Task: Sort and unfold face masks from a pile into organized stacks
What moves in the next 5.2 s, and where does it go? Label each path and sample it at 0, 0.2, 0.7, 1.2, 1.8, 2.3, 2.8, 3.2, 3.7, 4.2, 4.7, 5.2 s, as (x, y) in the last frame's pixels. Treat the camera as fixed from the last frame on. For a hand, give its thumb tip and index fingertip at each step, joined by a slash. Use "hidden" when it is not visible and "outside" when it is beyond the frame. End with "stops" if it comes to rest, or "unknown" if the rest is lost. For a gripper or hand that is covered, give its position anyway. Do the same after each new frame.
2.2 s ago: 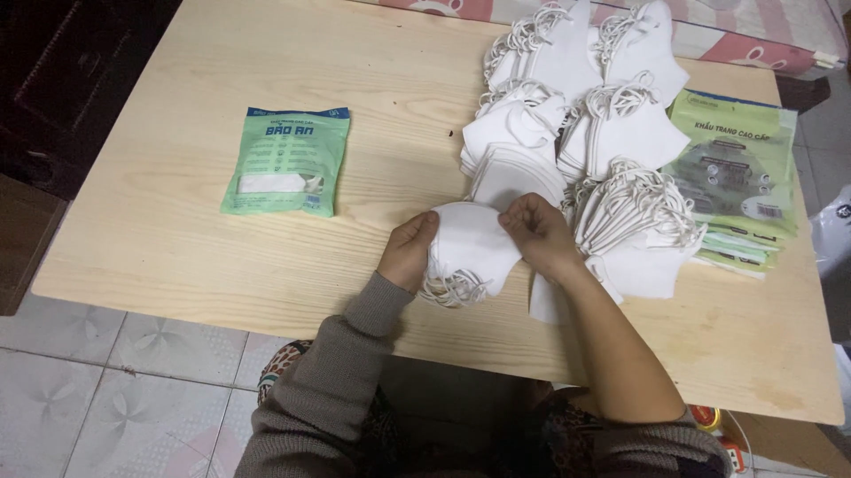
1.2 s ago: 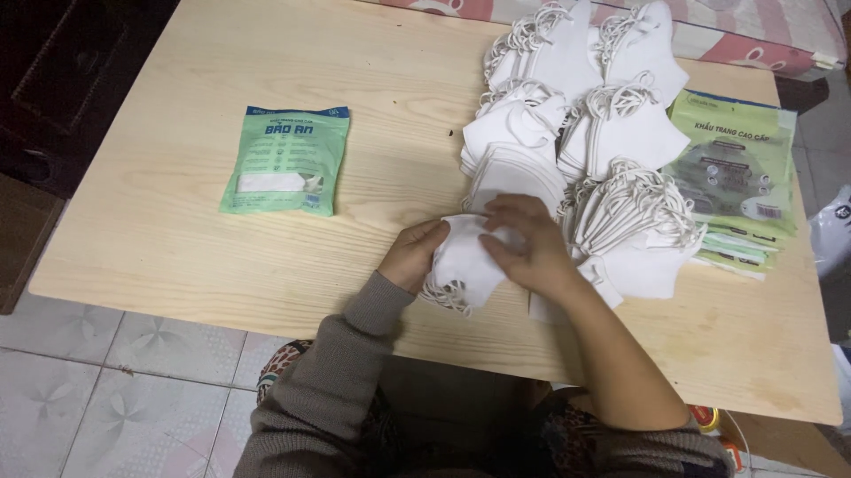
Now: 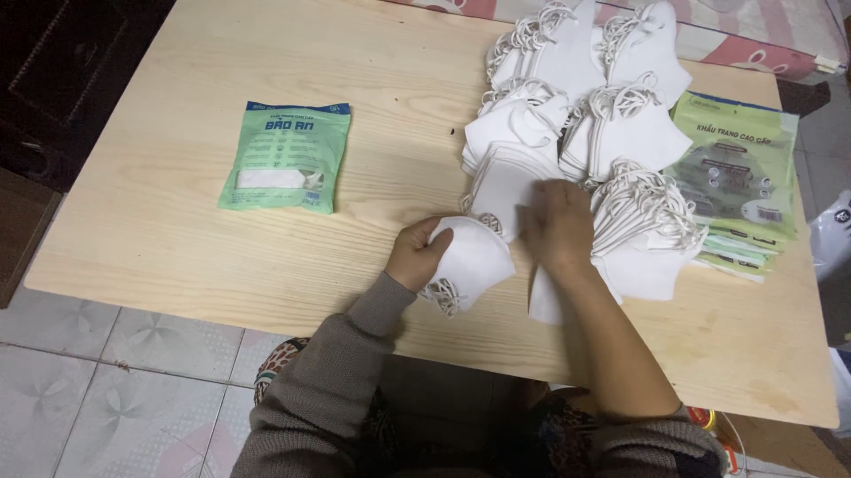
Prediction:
white face mask: hidden (508, 190) (522, 198) (470, 250) hidden hidden hidden hidden hidden hidden hidden hidden
white face mask: hidden hidden hidden hidden (511, 186) (512, 186) (469, 246) hidden hidden hidden hidden hidden
white face mask: hidden hidden hidden hidden hidden hidden hidden hidden (507, 185) (511, 190) (470, 252) hidden
left hand: (451, 226)/(459, 217) (451, 227)/(460, 219) (446, 225)/(454, 218) (436, 215)/(449, 215) (439, 220)/(447, 211) (443, 220)/(448, 212) (435, 213)/(444, 211) (446, 224)/(448, 205) (442, 235)/(458, 227) (449, 230)/(455, 222) (447, 216)/(453, 224) (444, 226)/(451, 230)
right hand: (527, 212)/(539, 185) (525, 214)/(542, 188) (560, 184)/(566, 180) (491, 227)/(497, 220) (533, 207)/(543, 184) (535, 193)/(541, 187) (498, 223)/(502, 218) (520, 201)/(531, 186) (527, 209)/(541, 183) (552, 184)/(556, 178) (493, 228)/(494, 223) (520, 210)/(539, 187)

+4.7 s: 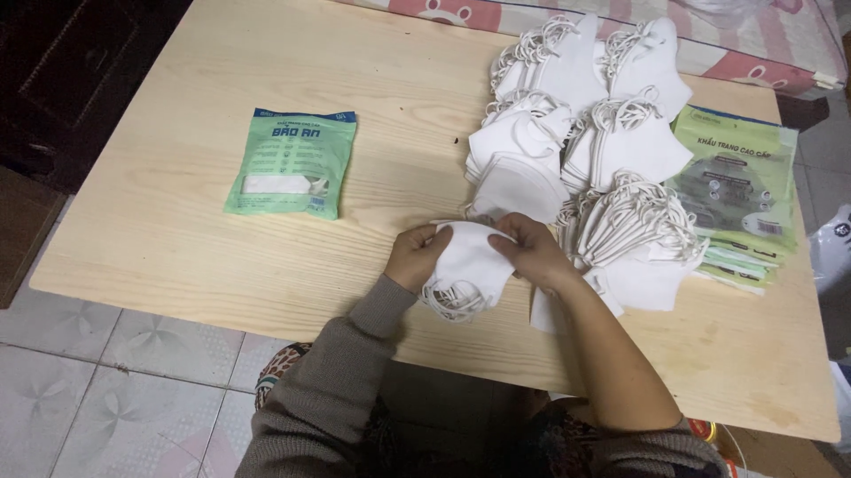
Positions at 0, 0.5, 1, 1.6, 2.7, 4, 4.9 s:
white face mask: hidden (506, 196) (519, 197) (477, 254) hidden hidden hidden
left hand: (450, 225)/(455, 233) (447, 234)/(454, 239) (439, 220)/(447, 214) (441, 221)/(454, 218) (443, 227)/(454, 224) stops
right hand: (495, 237)/(496, 232) (522, 220)/(541, 198) (567, 190)/(572, 189) (498, 229)/(500, 225) (523, 218)/(539, 191) (493, 234)/(495, 235) (530, 218)/(536, 204)

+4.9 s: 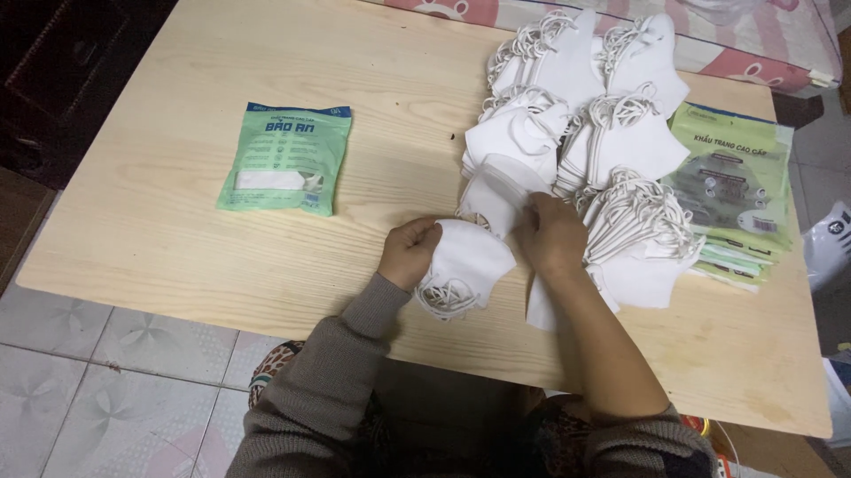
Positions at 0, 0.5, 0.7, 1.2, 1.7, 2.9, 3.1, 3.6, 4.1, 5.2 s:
white face mask: (500, 197) (500, 198) (510, 214) (471, 258) hidden hidden hidden hidden hidden hidden
white face mask: hidden hidden hidden hidden (498, 191) (482, 235) (470, 250) hidden hidden hidden
left hand: (441, 223)/(447, 222) (440, 224)/(448, 224) (440, 223)/(447, 223) (435, 221)/(444, 222) (448, 228)/(450, 221) (443, 218)/(449, 222) (433, 215)/(446, 225) (443, 227)/(453, 222) (450, 234)/(465, 231) (462, 243)/(474, 237)
right hand: (527, 215)/(533, 201) (541, 199)/(541, 185) (550, 199)/(552, 191) (486, 235)/(488, 232) (517, 209)/(531, 185) (507, 229)/(514, 193) (495, 239)/(498, 215) (472, 251)/(477, 220) (461, 248)/(457, 228) (485, 229)/(488, 218)

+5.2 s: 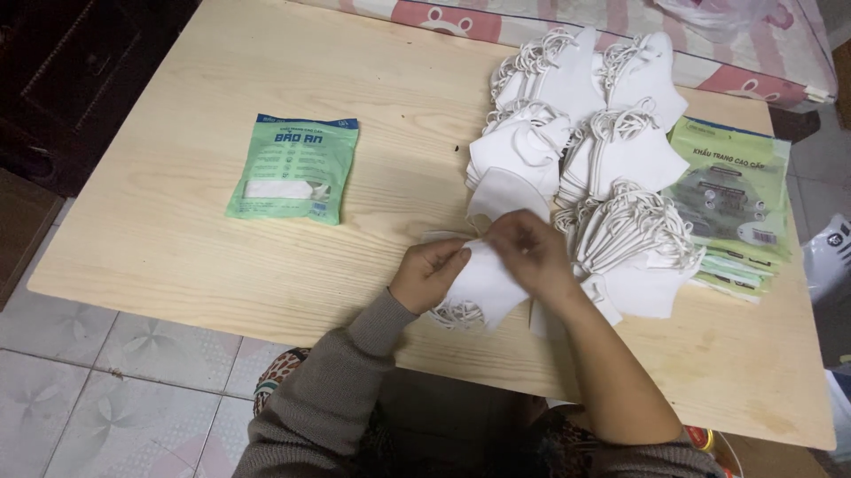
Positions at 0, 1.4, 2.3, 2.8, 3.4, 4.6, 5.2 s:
stack of white face masks: (481, 281) (465, 277) (469, 245) (497, 212) (511, 203) stops
small stack of white face masks: hidden hidden (387, 204) (456, 270) (447, 264) (467, 272) (463, 273)
left hand: (466, 251)/(478, 245) (449, 233)/(447, 233) (335, 196)/(341, 196) (440, 234)/(447, 232) (436, 229)/(448, 227) (454, 245)/(461, 238) (447, 244)/(452, 239)
right hand: (489, 237)/(492, 226) (492, 242)/(490, 248) (485, 249)/(498, 206) (515, 220)/(517, 192) (501, 249)/(503, 240) (520, 228)/(537, 197) (520, 228)/(527, 214)

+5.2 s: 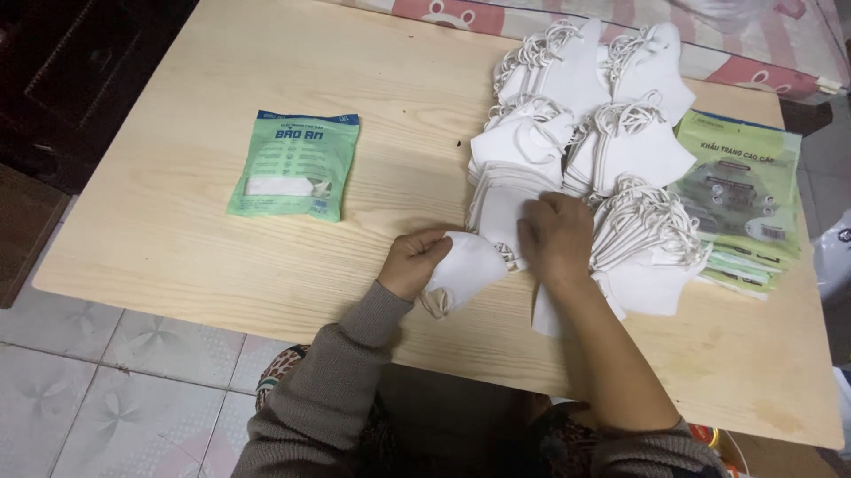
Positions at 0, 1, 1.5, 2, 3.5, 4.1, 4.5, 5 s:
white face mask: (505, 215) (479, 264) hidden hidden hidden hidden hidden hidden
white face mask: hidden hidden hidden (512, 217) (508, 268) (478, 263) hidden hidden
right hand: (522, 222)/(529, 208) (491, 246)/(495, 236) (482, 249)/(486, 243) (531, 223)/(544, 199) (518, 240)/(521, 222) (487, 240)/(494, 228) (477, 244)/(476, 233) (479, 250)/(479, 239)

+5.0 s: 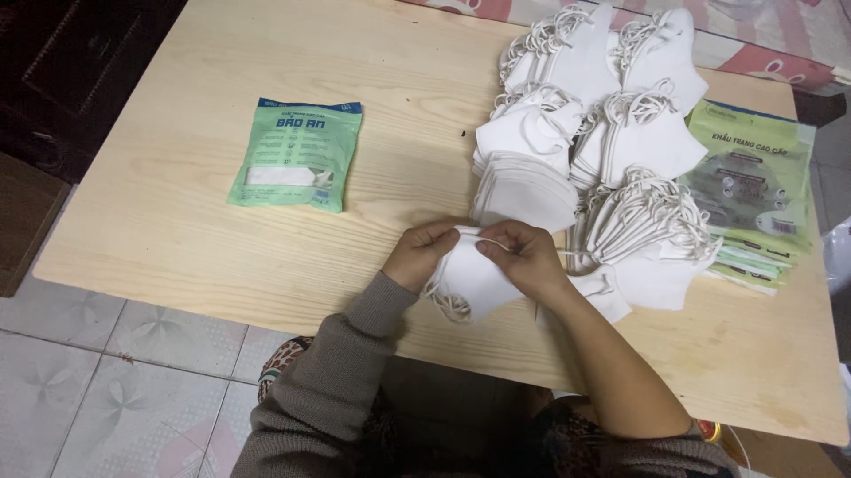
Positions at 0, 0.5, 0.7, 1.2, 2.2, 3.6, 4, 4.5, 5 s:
white face mask: hidden hidden hidden (513, 209) (487, 263) hidden hidden hidden hidden
left hand: (460, 230)/(469, 224) (474, 242)/(477, 234) (468, 238)/(470, 230) (466, 235)/(469, 228) (459, 229)/(467, 224) (453, 224)/(460, 218) (467, 238)/(471, 217) (458, 239)/(463, 211) (455, 243)/(473, 234)
right hand: (481, 244)/(482, 233) (485, 236)/(486, 234) (519, 214)/(529, 191) (522, 213)/(534, 204) (499, 240)/(502, 226) (484, 245)/(490, 238) (507, 219)/(518, 204) (534, 220)/(550, 188) (524, 221)/(542, 203)

